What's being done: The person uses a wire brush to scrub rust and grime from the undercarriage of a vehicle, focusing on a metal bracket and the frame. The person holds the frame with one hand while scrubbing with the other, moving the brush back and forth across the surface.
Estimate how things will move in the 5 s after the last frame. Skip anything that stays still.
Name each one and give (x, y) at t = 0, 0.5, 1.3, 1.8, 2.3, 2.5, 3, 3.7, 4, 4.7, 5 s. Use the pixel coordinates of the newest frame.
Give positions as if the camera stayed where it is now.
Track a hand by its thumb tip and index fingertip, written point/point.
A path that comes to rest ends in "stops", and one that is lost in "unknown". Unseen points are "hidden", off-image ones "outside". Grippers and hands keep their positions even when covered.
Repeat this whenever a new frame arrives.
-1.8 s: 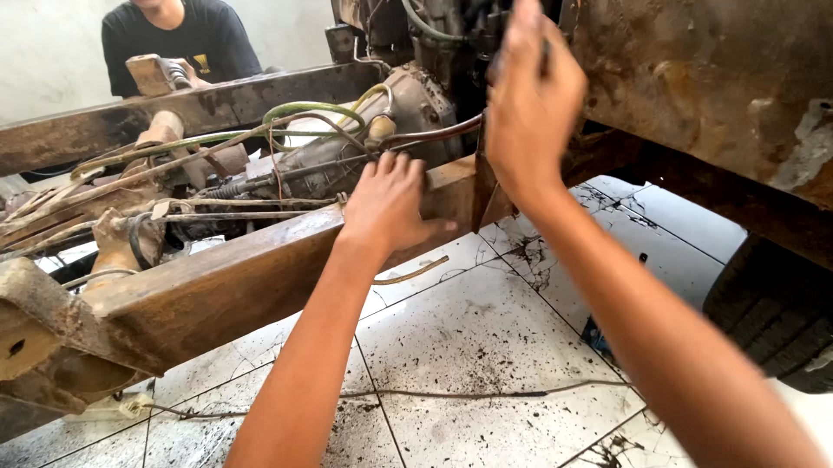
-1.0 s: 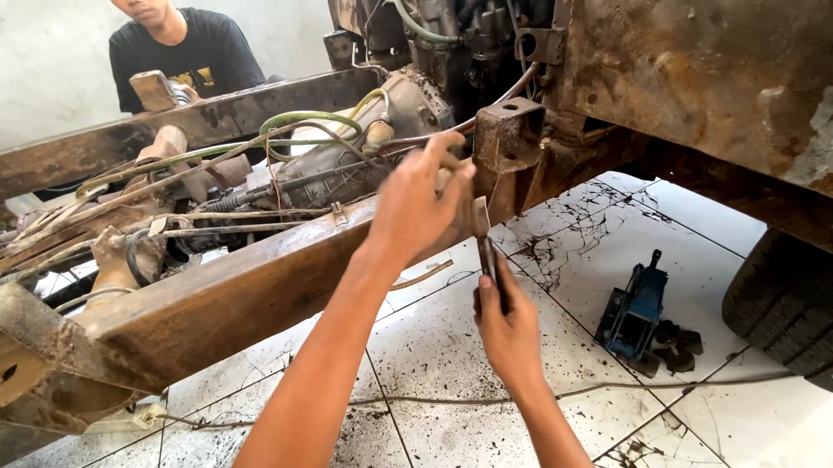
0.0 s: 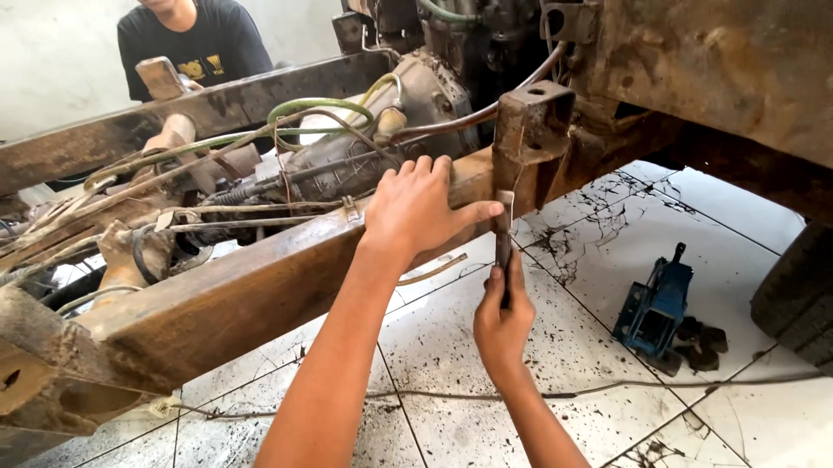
metal scraper with dark wooden handle: (504, 243) (506, 220) (508, 238) (613, 216) (589, 149) (568, 142) (578, 157) (584, 161) (563, 116) (609, 122) (564, 143)
left hand: (504, 216)/(438, 161) (501, 214)/(437, 170) (499, 210)/(437, 164) (499, 196)/(438, 165) (512, 211)/(428, 173) (512, 211)/(430, 174) (512, 209)/(430, 171) (510, 210)/(429, 173) stops
right hand: (496, 268)/(510, 241) (497, 250)/(508, 222) (503, 269)/(511, 233) (617, 257)/(605, 241) (621, 166)/(615, 174) (605, 163)/(611, 178) (599, 183)/(593, 161) (603, 186)/(599, 181) (589, 116)/(606, 129) (640, 139)/(658, 147) (606, 163)/(602, 177)

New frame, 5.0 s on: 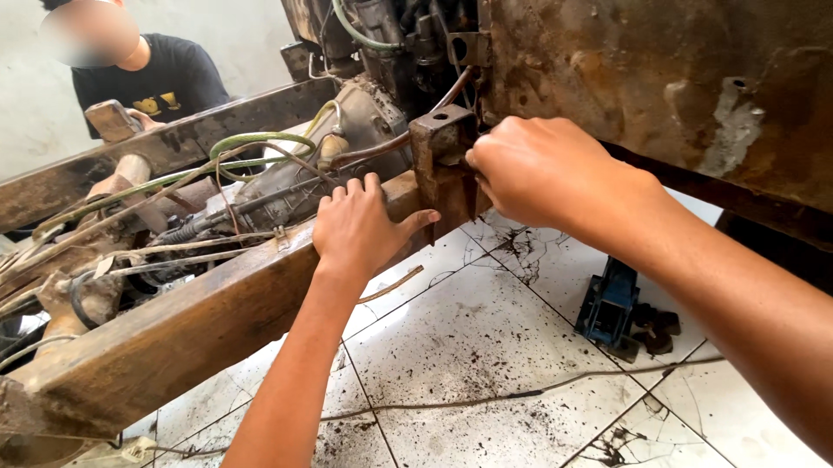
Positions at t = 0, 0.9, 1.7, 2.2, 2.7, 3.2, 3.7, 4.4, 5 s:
metal scraper with dark wooden handle: (471, 160) (495, 150) (494, 140) (494, 163) (479, 149) (483, 137) (488, 122) (497, 123) (495, 102)
right hand: (508, 175)/(510, 187) (526, 166)/(539, 173) (513, 154)/(521, 147) (522, 178)/(518, 182) (496, 165)/(509, 172) (492, 189)/(494, 196) (491, 143)/(479, 109) (480, 83)/(483, 141) (472, 72)/(484, 125)

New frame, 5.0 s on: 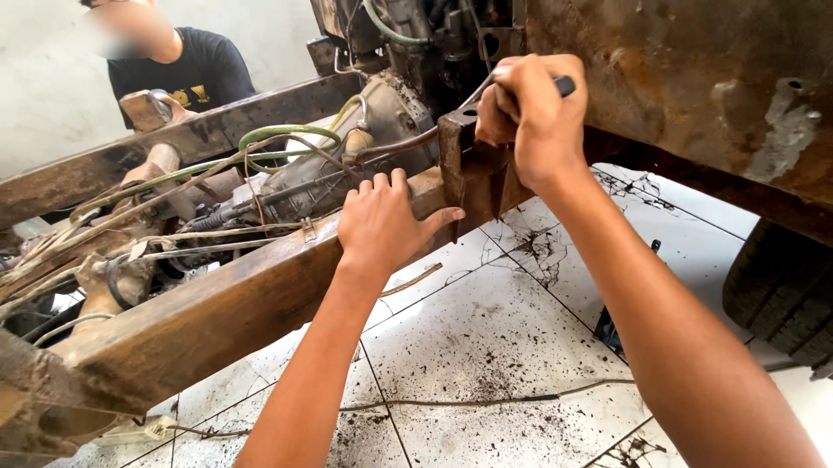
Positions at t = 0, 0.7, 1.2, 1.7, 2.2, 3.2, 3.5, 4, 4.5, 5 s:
metal scraper with dark wooden handle: (531, 100) (530, 147) (538, 133) (578, 118) (551, 159) (510, 200) (514, 210) (544, 198) (552, 182) (555, 188)
right hand: (509, 68)/(519, 123) (533, 115)/(548, 161) (553, 88)/(550, 132) (587, 63)/(583, 128) (563, 122)/(568, 164) (537, 249)/(530, 220) (544, 260)/(535, 240) (554, 230)/(562, 209) (574, 221)/(570, 184) (569, 207)/(565, 189)

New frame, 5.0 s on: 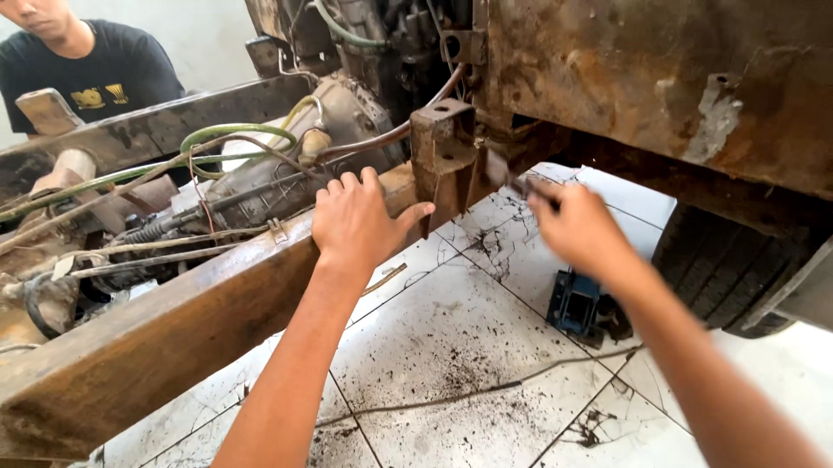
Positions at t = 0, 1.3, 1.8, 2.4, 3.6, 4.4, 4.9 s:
metal scraper with dark wooden handle: (518, 183) (543, 232) (527, 203) (545, 181) (533, 171) (493, 232) (490, 224)
left hand: (432, 213)/(362, 195) (425, 214)/(354, 193) (428, 218)/(357, 196) (421, 218)/(352, 186) (465, 203)/(447, 156) (449, 212)/(472, 172) (445, 223)/(460, 186)
right hand: (532, 201)/(526, 184) (535, 241)/(543, 228) (533, 205)/(520, 215) (545, 176)/(531, 192) (535, 175)/(520, 183) (487, 245)/(479, 245) (486, 238)/(483, 223)

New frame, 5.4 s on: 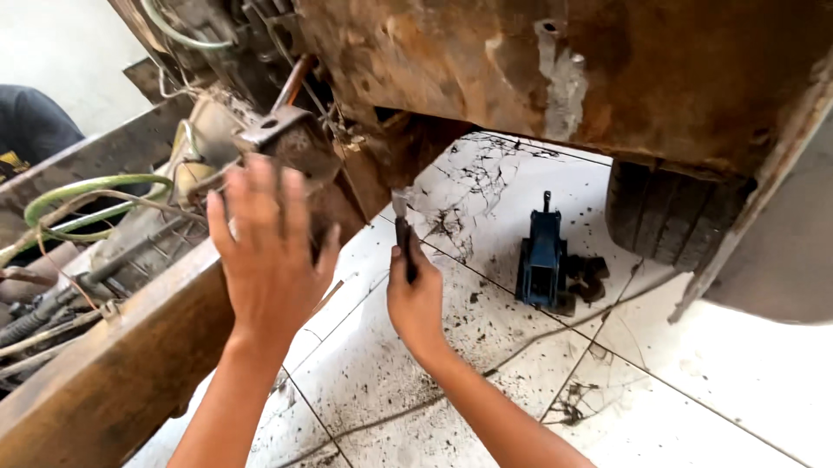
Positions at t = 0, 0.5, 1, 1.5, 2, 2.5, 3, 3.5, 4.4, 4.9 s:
metal scraper with dark wooden handle: (404, 234) (381, 256) (394, 228) (397, 247) (420, 236) (420, 227) (394, 161) (416, 164) (382, 172) (387, 167)
left hand: (336, 224)/(288, 172) (320, 194)/(308, 151) (320, 193)/(326, 152) (325, 169)/(315, 170) (322, 163)/(317, 174) (399, 217)/(391, 215) (454, 200)/(384, 172) (436, 211)/(388, 173) (437, 213)/(393, 184) (438, 215)/(394, 186)
right hand: (400, 244)/(406, 222) (373, 278)/(378, 252) (389, 242)/(384, 236) (396, 264)/(391, 250) (421, 256)/(418, 237) (420, 274)/(417, 225) (452, 187)/(407, 154) (454, 206)/(435, 165) (422, 211)/(395, 164) (423, 203)/(404, 158)

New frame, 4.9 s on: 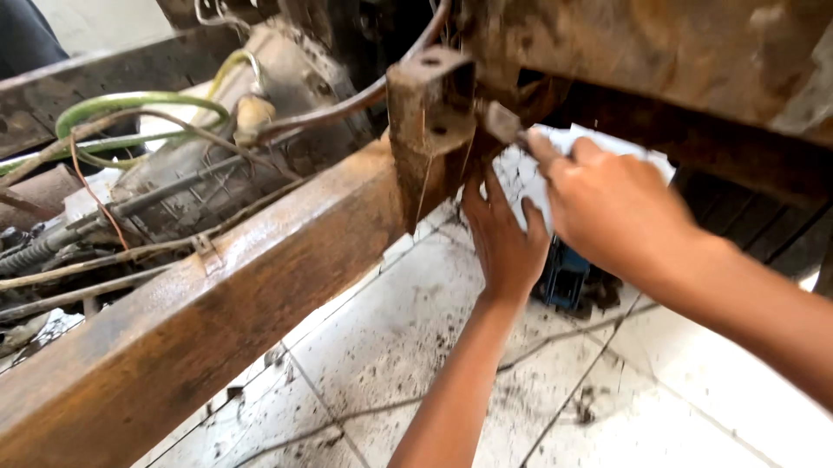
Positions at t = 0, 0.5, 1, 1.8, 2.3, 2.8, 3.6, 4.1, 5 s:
metal scraper with dark wooden handle: (523, 139) (511, 159) (505, 188) (534, 109) (519, 107) (522, 95) (522, 176) (505, 183) (509, 171)
left hand: (531, 200)/(487, 163) (554, 196)/(483, 159) (490, 188)/(482, 169) (490, 38)/(494, 37) (461, 48)/(458, 33) (459, 37)/(457, 33) (462, 43)/(467, 31) (462, 37)/(471, 30) (452, 38)/(459, 31)
right hand: (561, 182)/(540, 133) (552, 191)/(519, 157) (538, 223)/(514, 185) (553, 147)/(542, 104) (577, 147)/(565, 164) (566, 127)/(563, 143) (569, 213)/(520, 168) (543, 224)/(520, 194) (548, 212)/(519, 184)

